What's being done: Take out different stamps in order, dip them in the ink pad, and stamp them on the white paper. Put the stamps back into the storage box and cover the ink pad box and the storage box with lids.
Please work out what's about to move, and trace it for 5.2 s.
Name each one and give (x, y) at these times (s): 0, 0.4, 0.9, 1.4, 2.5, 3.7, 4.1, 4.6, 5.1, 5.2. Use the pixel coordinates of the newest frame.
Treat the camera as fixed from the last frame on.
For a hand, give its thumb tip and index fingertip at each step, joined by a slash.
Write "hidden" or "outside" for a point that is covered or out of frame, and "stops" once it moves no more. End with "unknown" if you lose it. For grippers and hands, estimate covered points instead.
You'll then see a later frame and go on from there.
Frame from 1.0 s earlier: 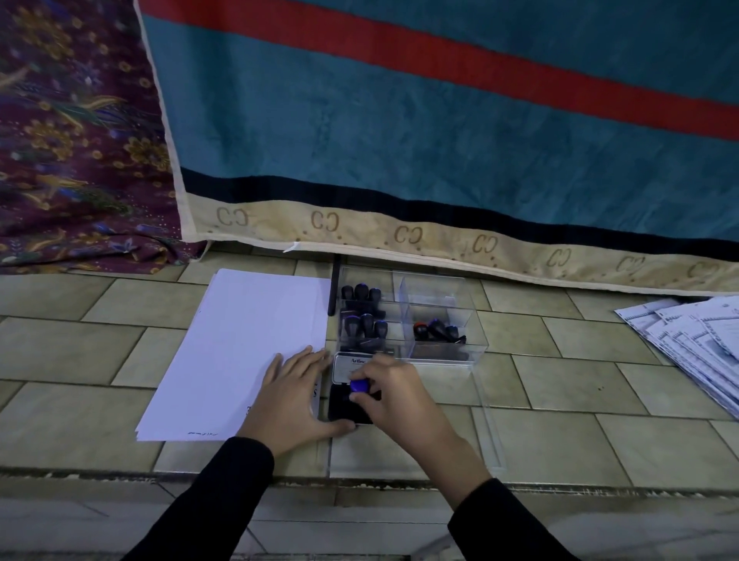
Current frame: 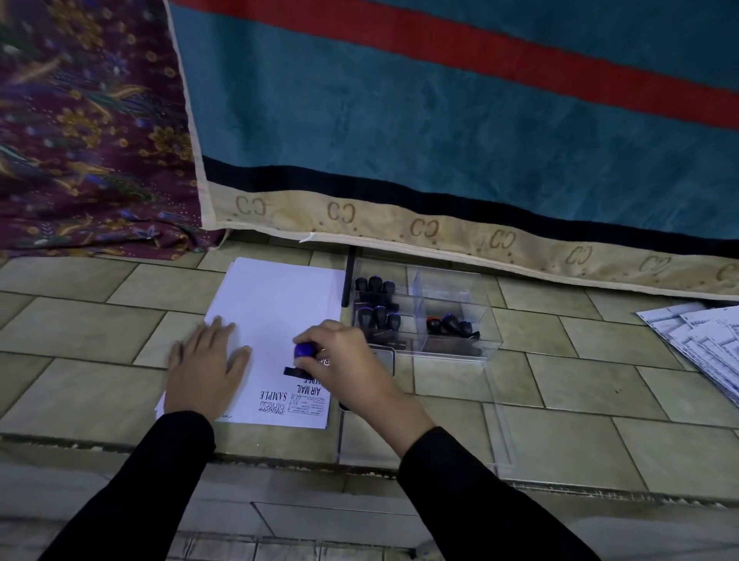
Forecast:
blue-handled rubber stamp: (304, 359) (283, 367) (278, 374) (278, 372) (412, 279) (405, 293) stops
Artline ink pad box: (382, 365) (382, 365) (382, 365) (382, 365) (382, 365) (382, 365) (373, 377) (374, 380) (374, 390) (374, 390)
left hand: (243, 349)/(231, 325) (245, 348)/(233, 325) (245, 349)/(233, 327) (247, 348)/(233, 327) (245, 346)/(233, 327) (250, 352)/(237, 325) (362, 407)/(344, 333) (365, 413)/(354, 333) (358, 393)/(350, 387) (357, 393)/(355, 377)
right hand: (300, 356)/(297, 336) (275, 365)/(274, 349) (272, 371)/(270, 354) (275, 370)/(271, 353) (415, 267)/(412, 265) (404, 313)/(402, 318) (392, 351)/(398, 350) (393, 360)/(391, 350) (388, 408)/(388, 392) (379, 405)/(381, 385)

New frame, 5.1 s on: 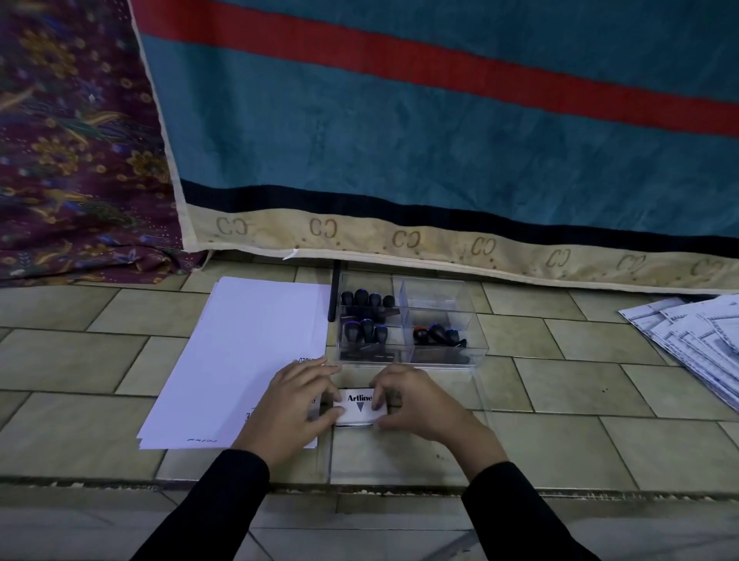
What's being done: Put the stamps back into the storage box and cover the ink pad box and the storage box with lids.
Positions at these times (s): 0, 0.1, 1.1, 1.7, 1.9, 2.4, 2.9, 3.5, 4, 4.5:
Artline ink pad box: (359, 406) (359, 406) (438, 283) (432, 298) (433, 303) stops
clear plastic storage box lid: (411, 421) (411, 421) (411, 421) (411, 421) (411, 421) (411, 421) (406, 418) (418, 418) (409, 315) (409, 310)
left hand: (345, 409)/(337, 403) (344, 409)/(341, 393) (319, 370)/(330, 358) (321, 368)/(331, 362) (321, 367)/(331, 361) (321, 361)/(331, 352) (332, 368)/(331, 378) (322, 411)/(319, 409) (337, 313)/(337, 305) (342, 312)/(336, 302)
right hand: (377, 422)/(375, 407) (367, 420)/(368, 400) (433, 300)/(437, 269) (430, 312)/(426, 291) (433, 321)/(425, 298) (432, 307)/(431, 295) (467, 350)/(481, 343) (496, 403)/(499, 409) (480, 323)/(476, 317) (473, 317)/(474, 310)

